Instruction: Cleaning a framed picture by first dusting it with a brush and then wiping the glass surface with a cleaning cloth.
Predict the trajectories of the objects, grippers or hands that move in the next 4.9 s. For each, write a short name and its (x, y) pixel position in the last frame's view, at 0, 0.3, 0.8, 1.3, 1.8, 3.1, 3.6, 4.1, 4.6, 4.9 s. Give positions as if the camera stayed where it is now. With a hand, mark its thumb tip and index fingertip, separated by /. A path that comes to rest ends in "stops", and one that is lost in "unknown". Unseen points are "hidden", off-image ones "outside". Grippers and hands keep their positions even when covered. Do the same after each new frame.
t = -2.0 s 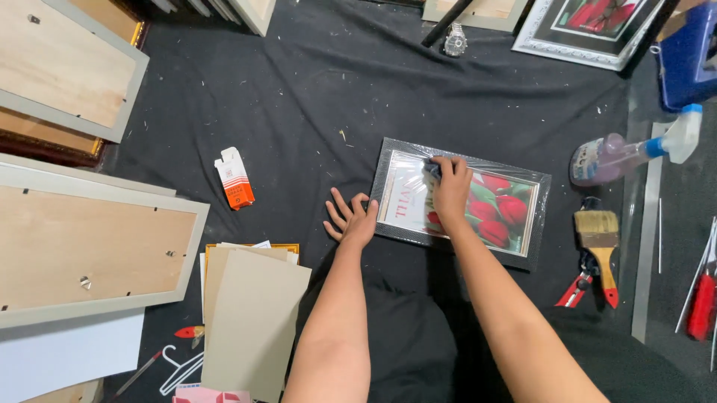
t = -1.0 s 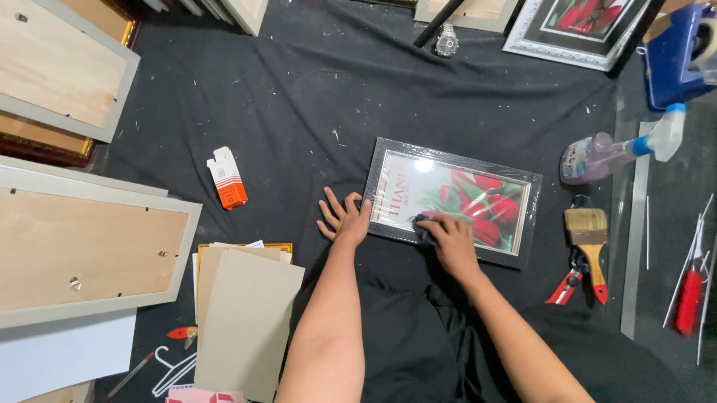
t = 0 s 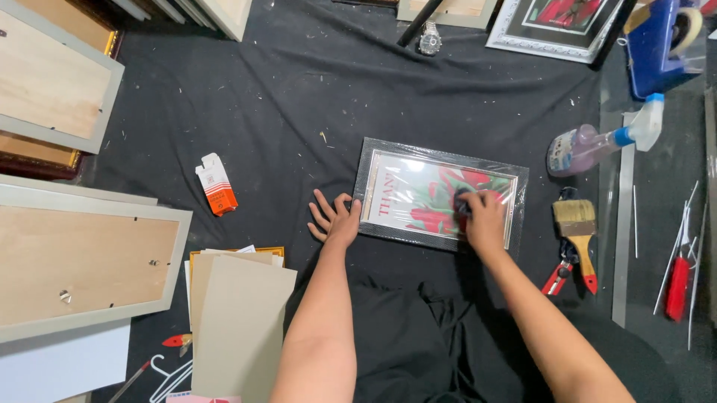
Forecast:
dark blue cleaning cloth: (463, 203) (476, 206) (482, 234) (500, 183) (412, 160) (454, 209) (362, 219) (415, 227) (371, 179) (355, 213)
right hand: (473, 219)/(460, 201) (490, 217)/(473, 203) (496, 245)/(483, 227) (507, 196)/(504, 178) (400, 176)/(414, 152) (457, 226)/(456, 200) (372, 235)/(364, 210) (416, 239)/(412, 221) (376, 191)/(364, 174) (365, 221)/(352, 201)

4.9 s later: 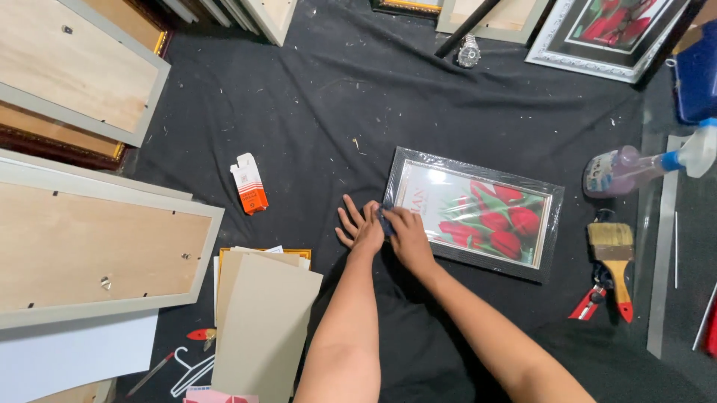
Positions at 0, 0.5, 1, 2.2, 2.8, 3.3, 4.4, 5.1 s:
dark blue cleaning cloth: (387, 223) (392, 169) (400, 157) (479, 263) (529, 268) (537, 270) (545, 213) (533, 186)
left hand: (373, 205)/(371, 202) (375, 204)/(373, 203) (376, 206)/(374, 206) (401, 213)/(379, 208) stops
right hand: (396, 231)/(385, 211) (400, 188)/(391, 167) (406, 172)/(399, 148) (491, 276)/(480, 254) (530, 282)/(527, 256) (536, 280)/(538, 257) (558, 219)/(554, 206) (541, 196)/(537, 177)

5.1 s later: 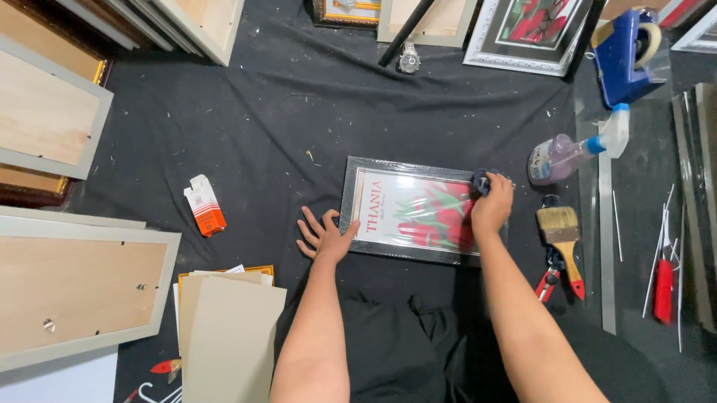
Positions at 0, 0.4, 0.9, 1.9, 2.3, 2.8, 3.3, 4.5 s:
dark blue cleaning cloth: (481, 181) (373, 173) (389, 170) (345, 200) (364, 234) (364, 199) (359, 212) (359, 213)
left hand: (357, 219)/(337, 217) (355, 220)/(336, 217) (356, 220)/(336, 216) (336, 217)/(328, 210) (359, 230)/(344, 218) (362, 197)/(357, 187) (352, 208)/(351, 193) (354, 218)/(351, 204)
right hand: (489, 190)/(483, 173) (391, 180)/(371, 163) (399, 184)/(389, 160) (354, 214)/(339, 197) (386, 242)/(379, 214) (499, 230)/(505, 210) (499, 220)/(501, 206) (504, 219)/(506, 206)

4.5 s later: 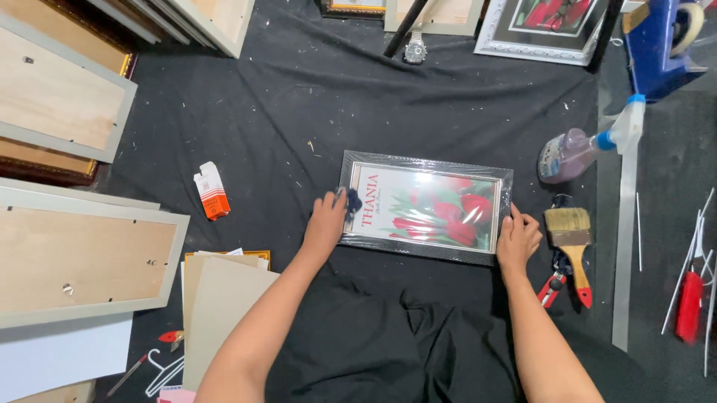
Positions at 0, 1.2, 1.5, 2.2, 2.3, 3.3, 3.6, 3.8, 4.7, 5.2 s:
dark blue cleaning cloth: (352, 203) (362, 160) (350, 220) (352, 222) (352, 232) (421, 250) (462, 257) (418, 246) (492, 264) (493, 259)
left hand: (346, 208)/(344, 193) (356, 164)/(351, 148) (345, 223)/(343, 206) (345, 226)/(343, 208) (344, 236)/(343, 217) (426, 255)/(436, 244) (467, 264)/(479, 257) (460, 263)/(472, 255) (501, 272)/(503, 272) (506, 273)/(503, 276)
right hand: (506, 217)/(509, 204) (508, 218)/(512, 203) (505, 219)/(508, 205) (508, 220)/(510, 207) (508, 219)/(510, 209) (505, 225)/(511, 208) (500, 231)/(513, 207) stops

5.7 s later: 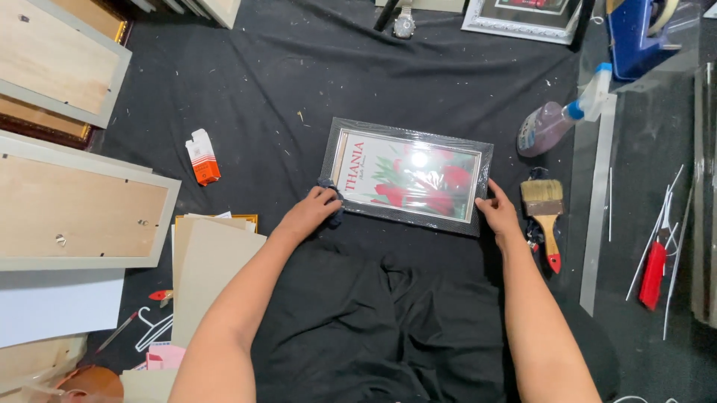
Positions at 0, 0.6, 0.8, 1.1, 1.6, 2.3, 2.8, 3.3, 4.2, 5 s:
dark blue cleaning cloth: (330, 199) (447, 214) (424, 212) (473, 189) (479, 171) (488, 160) (477, 179) (401, 128) (364, 125) (347, 127)
left hand: (337, 210)/(335, 210) (460, 233)/(453, 234) (439, 230)/(434, 228) (486, 193)/(488, 194) (487, 171)/(489, 171) (484, 155)/(488, 152) (475, 180)/(488, 174) (405, 122)/(396, 121) (366, 129)/(368, 124) (349, 134)/(349, 122)
right hand: (475, 199)/(486, 182) (478, 200)/(488, 184) (479, 200)/(486, 184) (491, 201)/(487, 184) (475, 208)/(483, 193) (472, 209)/(479, 196) (472, 209)/(478, 196) (470, 207)/(477, 195) (473, 197)/(479, 199) (474, 197)/(479, 200)

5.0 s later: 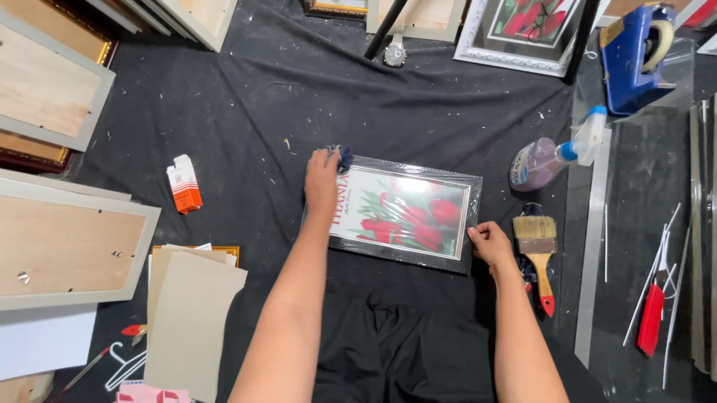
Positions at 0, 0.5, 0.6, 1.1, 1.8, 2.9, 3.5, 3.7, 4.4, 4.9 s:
dark blue cleaning cloth: (339, 158) (357, 159) (331, 156) (441, 169) (334, 154) (327, 224) (383, 232) (334, 225) (380, 230) (429, 227)
left hand: (342, 165)/(342, 152) (356, 165)/(360, 156) (329, 161)/(332, 150) (446, 175)/(448, 170) (330, 162)/(334, 148) (322, 235)/(325, 214) (391, 239)/(389, 239) (350, 237)/(343, 227) (384, 237)/(388, 234) (438, 235)/(440, 225)

